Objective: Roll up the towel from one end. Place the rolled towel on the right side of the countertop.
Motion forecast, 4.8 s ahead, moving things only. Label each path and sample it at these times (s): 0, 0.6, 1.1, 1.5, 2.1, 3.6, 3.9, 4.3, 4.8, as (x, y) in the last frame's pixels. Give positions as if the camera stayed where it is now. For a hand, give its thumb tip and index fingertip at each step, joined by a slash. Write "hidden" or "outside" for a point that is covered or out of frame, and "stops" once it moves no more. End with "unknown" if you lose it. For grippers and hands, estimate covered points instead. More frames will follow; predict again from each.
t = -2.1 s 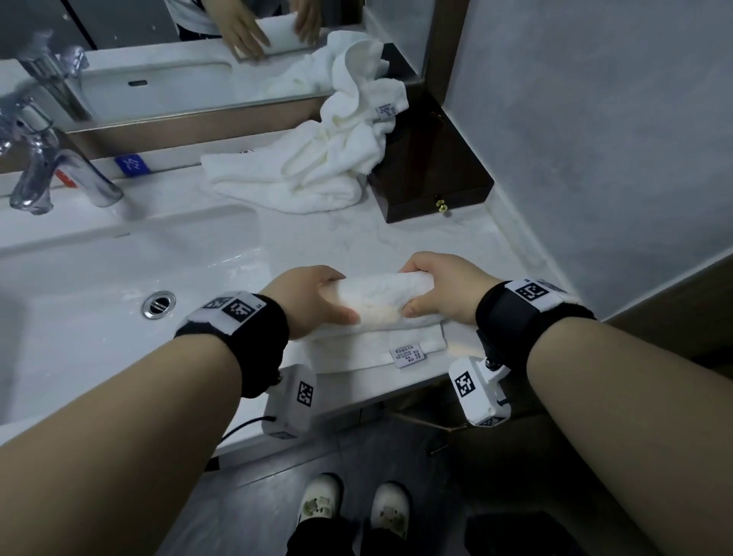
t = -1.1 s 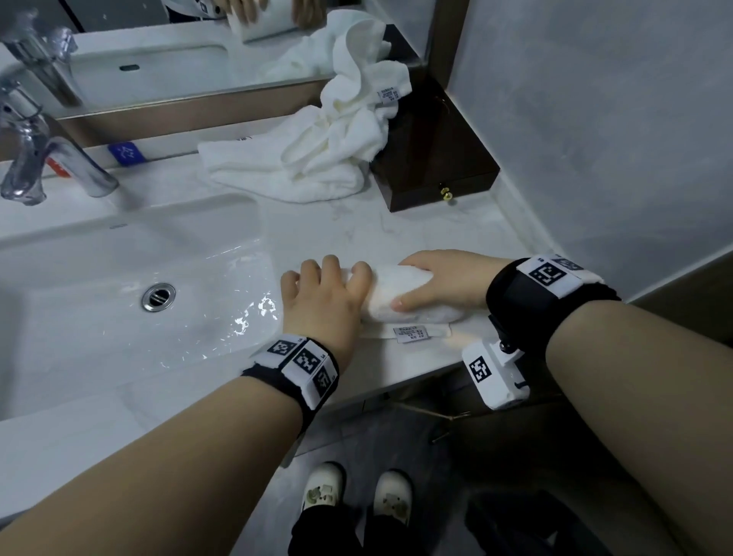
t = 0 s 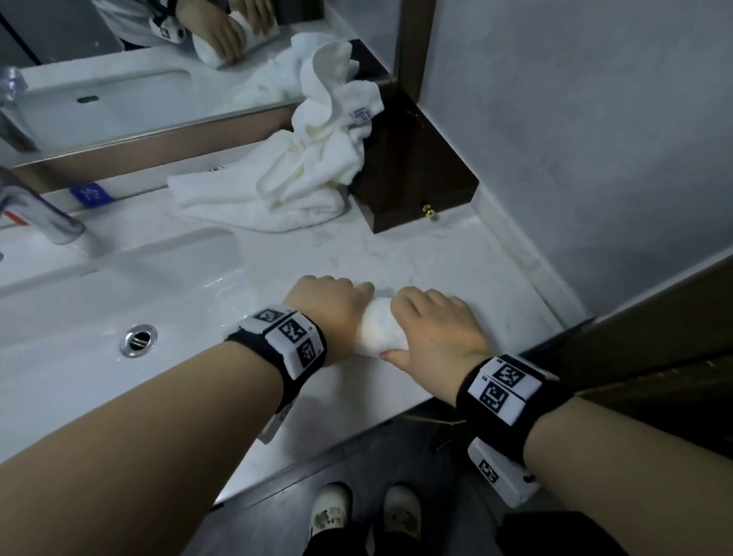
white hand towel: (381, 326) (365, 336) (373, 331) (369, 298) (465, 260) (465, 191) hidden hidden hidden
left hand: (359, 331)/(358, 303) (349, 355)/(354, 320) (358, 330)/(367, 305) (336, 319)/(342, 262) (309, 315)/(311, 285) (252, 270)/(254, 260) (219, 269)/(221, 261) (190, 293)/(192, 281) (200, 274)/(198, 264)
right hand: (384, 359)/(402, 316) (357, 359)/(376, 315) (371, 358)/(383, 302) (389, 344)/(410, 290) (459, 280)/(497, 251) (449, 218)/(457, 196) (345, 180)/(352, 145) (333, 161)/(328, 112) (340, 135)/(333, 134)

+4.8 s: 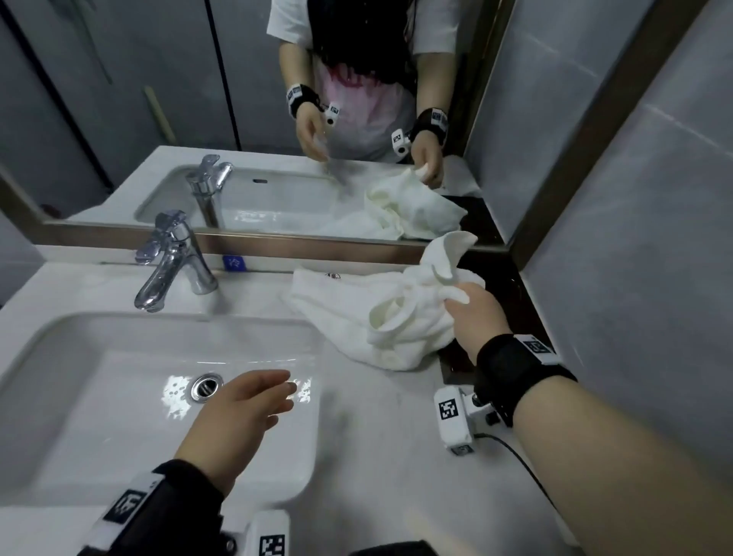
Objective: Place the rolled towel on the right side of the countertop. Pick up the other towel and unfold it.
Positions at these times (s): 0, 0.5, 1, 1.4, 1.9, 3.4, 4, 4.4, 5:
white hand towel with logo: (395, 312) (367, 364) (357, 416) (377, 456) (402, 500) outside hidden hidden hidden
left hand: (293, 388)/(294, 375) (385, 349)/(385, 312) (353, 366)/(358, 390) (367, 409)/(336, 413) (354, 432)/(329, 442) outside unknown
right hand: (446, 296)/(439, 291) (401, 383)/(382, 367) (389, 416)/(396, 376) (482, 404)/(465, 398) (601, 489)/(579, 499) outside unknown

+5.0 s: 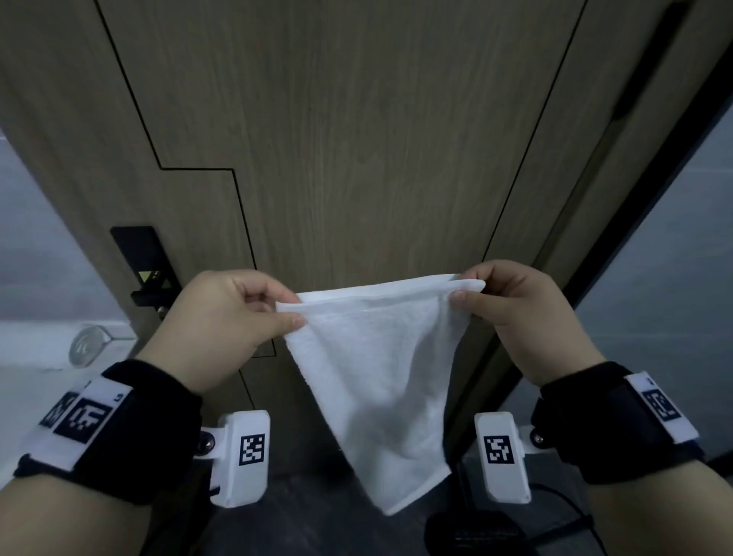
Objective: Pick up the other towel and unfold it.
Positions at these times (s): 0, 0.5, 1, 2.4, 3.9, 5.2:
white hand towel with logo: (380, 378) (340, 393) (328, 377) (210, 365) outside outside
left hand: (305, 319)/(302, 304) (288, 296)/(277, 283) (259, 309)/(251, 298) (107, 312)/(90, 308) outside outside
right hand: (454, 293)/(458, 294) (436, 302)/(441, 301) (411, 306)/(432, 282) (276, 286)/(284, 270) outside outside

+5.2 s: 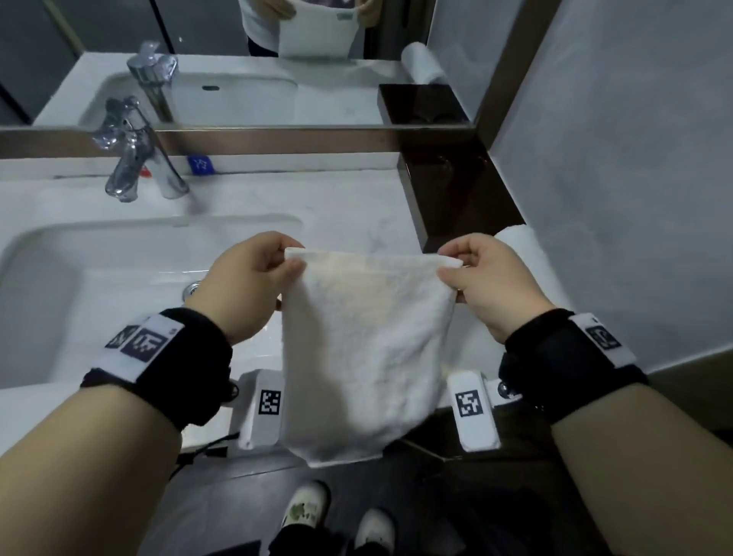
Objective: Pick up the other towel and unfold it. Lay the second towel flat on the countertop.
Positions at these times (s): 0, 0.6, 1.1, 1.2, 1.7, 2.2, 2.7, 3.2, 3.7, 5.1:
white hand towel with logo: (361, 350) (366, 346) (363, 353) (363, 352) (362, 359) (363, 363) (365, 362) (365, 362) (365, 365) (372, 359)
left hand: (298, 260)/(305, 262) (316, 263)/(320, 261) (310, 277)/(316, 269) (312, 277)/(317, 269) (321, 281)/(311, 279) (322, 280)/(317, 278) (317, 286)/(317, 279) (316, 286)/(313, 289) (286, 301)/(311, 307) (328, 286)/(331, 284)
right hand: (440, 269)/(437, 253) (420, 268)/(414, 251) (416, 278)/(406, 272) (418, 280)/(408, 273) (409, 278)/(415, 280) (411, 286)/(410, 276) (409, 291)/(410, 283) (420, 296)/(411, 290) (427, 305)/(415, 305) (410, 294)/(408, 287)

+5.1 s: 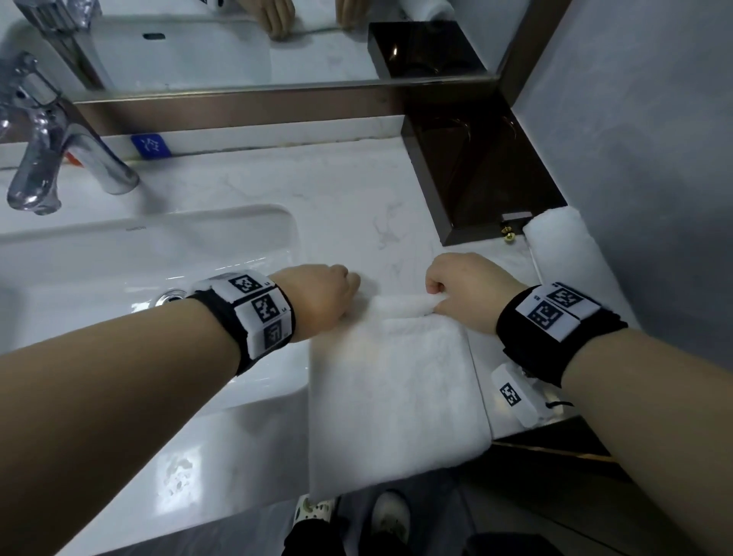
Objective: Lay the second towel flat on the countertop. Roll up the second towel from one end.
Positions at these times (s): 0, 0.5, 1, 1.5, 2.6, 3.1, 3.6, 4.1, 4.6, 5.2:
white hand towel with logo: (395, 387) (403, 379) (402, 384) (402, 387) (405, 393) (408, 403) (408, 407) (409, 412) (410, 386) (393, 371)
left hand: (333, 300)/(336, 296) (335, 280)/(340, 290) (332, 289)/(345, 290) (350, 296)/(349, 286) (354, 321)/(354, 306) (352, 331)/(357, 326) (350, 343)/(367, 341) (369, 356)/(365, 339) (359, 331)/(367, 309) (347, 309)/(371, 281)
right hand: (434, 302)/(431, 294) (460, 284)/(448, 287) (461, 308)/(460, 314) (433, 291)/(428, 273) (453, 317)/(442, 315) (452, 330)/(459, 346) (441, 344)/(439, 323) (445, 355)/(449, 341) (444, 317)/(444, 309) (390, 364)/(392, 314)

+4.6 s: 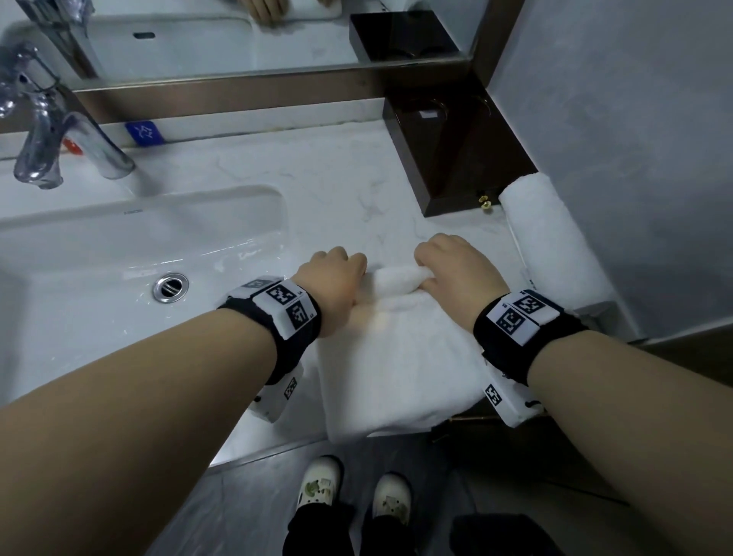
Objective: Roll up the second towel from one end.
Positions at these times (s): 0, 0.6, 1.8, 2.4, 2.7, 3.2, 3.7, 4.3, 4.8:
white hand towel with logo: (396, 344) (380, 329) (393, 330) (403, 341) (406, 350) (407, 352) (407, 356) (410, 340) (414, 335)
left hand: (346, 294)/(354, 275) (335, 275)/(357, 250) (365, 285)/(381, 272) (345, 306)/(409, 262) (370, 319)/(410, 266) (374, 308)/(390, 268) (363, 331)/(363, 304) (367, 297)/(371, 258) (353, 290)/(360, 266)
right hand: (426, 279)/(426, 271) (375, 319)/(376, 275) (386, 354)/(419, 290) (438, 328)/(439, 304) (435, 285)/(435, 256) (434, 306)/(425, 289) (440, 319)/(438, 295) (440, 290)/(433, 270) (441, 280)/(438, 266)

